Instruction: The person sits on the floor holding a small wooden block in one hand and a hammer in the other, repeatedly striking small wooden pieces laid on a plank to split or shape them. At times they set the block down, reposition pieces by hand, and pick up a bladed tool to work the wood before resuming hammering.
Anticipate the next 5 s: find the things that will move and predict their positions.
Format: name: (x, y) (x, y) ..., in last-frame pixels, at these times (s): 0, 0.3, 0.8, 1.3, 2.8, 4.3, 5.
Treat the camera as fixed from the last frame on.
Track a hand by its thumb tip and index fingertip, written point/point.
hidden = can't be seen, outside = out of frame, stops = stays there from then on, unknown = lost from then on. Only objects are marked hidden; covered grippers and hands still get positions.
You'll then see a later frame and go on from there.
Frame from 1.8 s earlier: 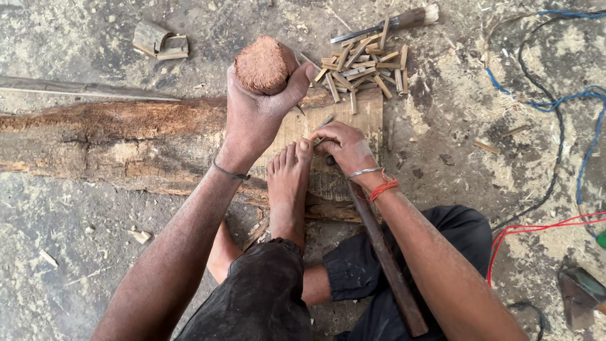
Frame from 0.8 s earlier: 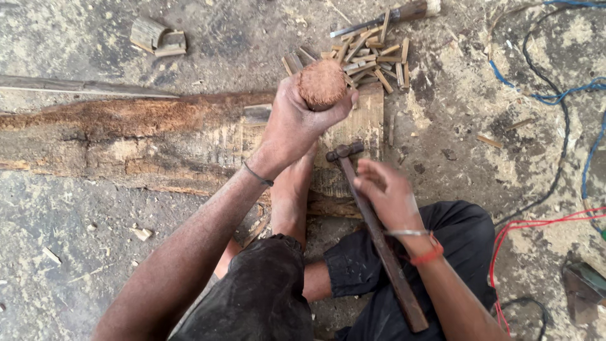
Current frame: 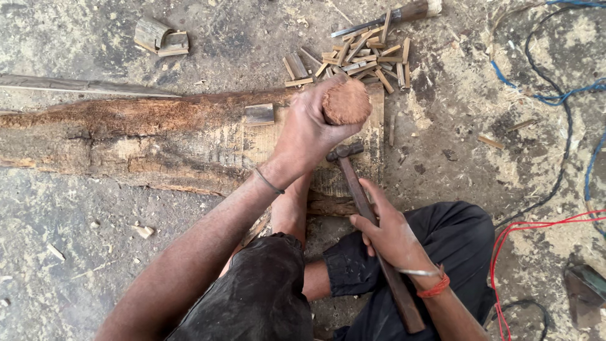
large chisel with frayed wooden handle: (346, 104) (334, 84) (333, 95) (334, 113) (316, 90) (310, 103) (303, 102)
ball-peen hammer with dark wooden handle: (371, 223) (440, 154) (387, 152) (398, 147) (423, 184) (435, 157) (410, 165)
left hand: (360, 128)/(338, 79) (358, 105)/(343, 85) (358, 111)/(344, 84) (358, 123)/(347, 98) (350, 105)/(338, 102) (343, 125)/(331, 92) (339, 114)/(330, 96)
right hand: (351, 218)/(363, 181) (422, 182)/(452, 120) (422, 176)/(449, 110) (405, 177)/(413, 117) (408, 201)/(419, 154) (404, 199)/(425, 141) (401, 196)/(416, 135)

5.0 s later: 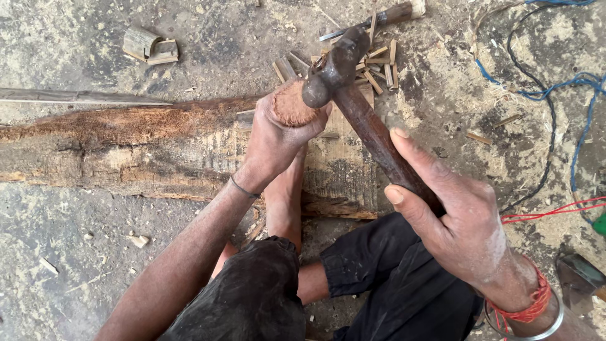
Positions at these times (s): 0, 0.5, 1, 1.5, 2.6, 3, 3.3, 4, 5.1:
large chisel with frayed wooden handle: (294, 105) (301, 118) (304, 123) (281, 105) (231, 78) (233, 77) (237, 81) (232, 77) (373, 83)
ball-peen hammer with dark wooden handle: (396, 163) (391, 164) (371, 159) (374, 216) (366, 239) stops
narrow grey bamboo strip: hidden hidden hidden (319, 122) (319, 122) (319, 122) (322, 84) (311, 82) (311, 82)
small tan bamboo stick: (329, 135) (329, 135) (329, 135) (329, 135) (329, 135) (330, 133) (337, 90) (333, 94) (333, 94)
small pale bamboo stick: hidden hidden hidden hidden (334, 104) (347, 98) hidden hidden hidden
left hand: (329, 116)/(320, 98) (328, 130)/(315, 108) (329, 129)/(319, 112) (317, 112)/(305, 109) (280, 70)/(268, 82) (280, 70)/(271, 84) (282, 72)/(272, 86) (279, 70)/(272, 83) (296, 69)/(295, 50)
right hand: (393, 194)/(405, 134) (384, 198)/(394, 141) (386, 195)/(389, 140) (364, 217)/(375, 180) (343, 112)/(341, 111) (335, 130)/(336, 136) (338, 101)/(339, 101) (390, 105)/(389, 87) (344, 121)/(335, 125)

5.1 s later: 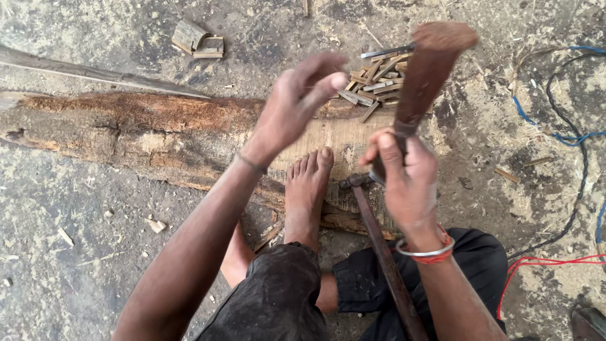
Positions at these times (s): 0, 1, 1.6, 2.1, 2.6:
large chisel with frayed wooden handle: (413, 106) (440, 127) (440, 130) (432, 132) (429, 131)
left hand: (338, 82)/(337, 63) (320, 136)/(315, 132) (323, 139)/(319, 136) (319, 148)/(325, 134) (321, 134)/(328, 133)
right hand: (378, 139)/(367, 141) (405, 155)/(391, 152) (405, 157)/(389, 155) (397, 161)/(382, 158) (396, 160)/(380, 158)

